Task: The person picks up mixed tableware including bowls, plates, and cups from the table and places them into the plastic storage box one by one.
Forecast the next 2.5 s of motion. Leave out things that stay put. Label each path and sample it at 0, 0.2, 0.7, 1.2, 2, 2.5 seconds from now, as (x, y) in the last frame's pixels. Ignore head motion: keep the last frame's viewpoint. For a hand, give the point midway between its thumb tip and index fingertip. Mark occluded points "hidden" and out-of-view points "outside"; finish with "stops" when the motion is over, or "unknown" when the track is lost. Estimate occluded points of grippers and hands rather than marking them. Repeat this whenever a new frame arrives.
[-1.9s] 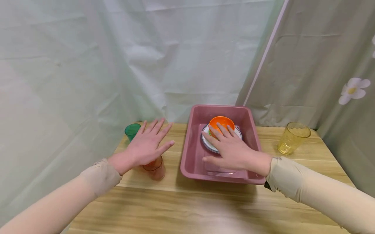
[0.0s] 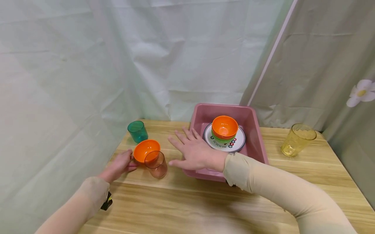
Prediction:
orange plastic bowl: (146, 151) (146, 151) (147, 150) (147, 150) (143, 145) (143, 135)
left hand: (127, 154) (130, 152) (131, 152) (131, 151) (127, 143) (127, 133)

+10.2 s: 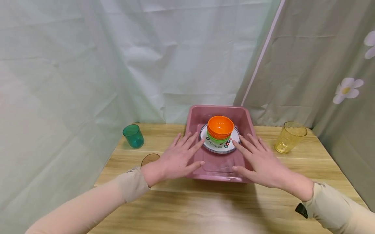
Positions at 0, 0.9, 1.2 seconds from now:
right hand: (227, 155) (189, 157) (173, 161)

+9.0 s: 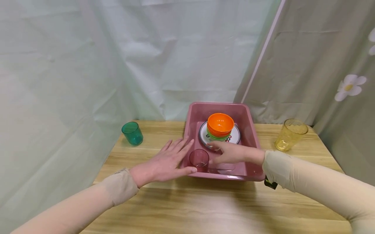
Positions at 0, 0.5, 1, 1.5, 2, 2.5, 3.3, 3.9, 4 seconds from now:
right hand: (202, 154) (217, 154) (246, 149) (287, 137) (308, 134) (298, 138) (277, 140) (278, 141) unknown

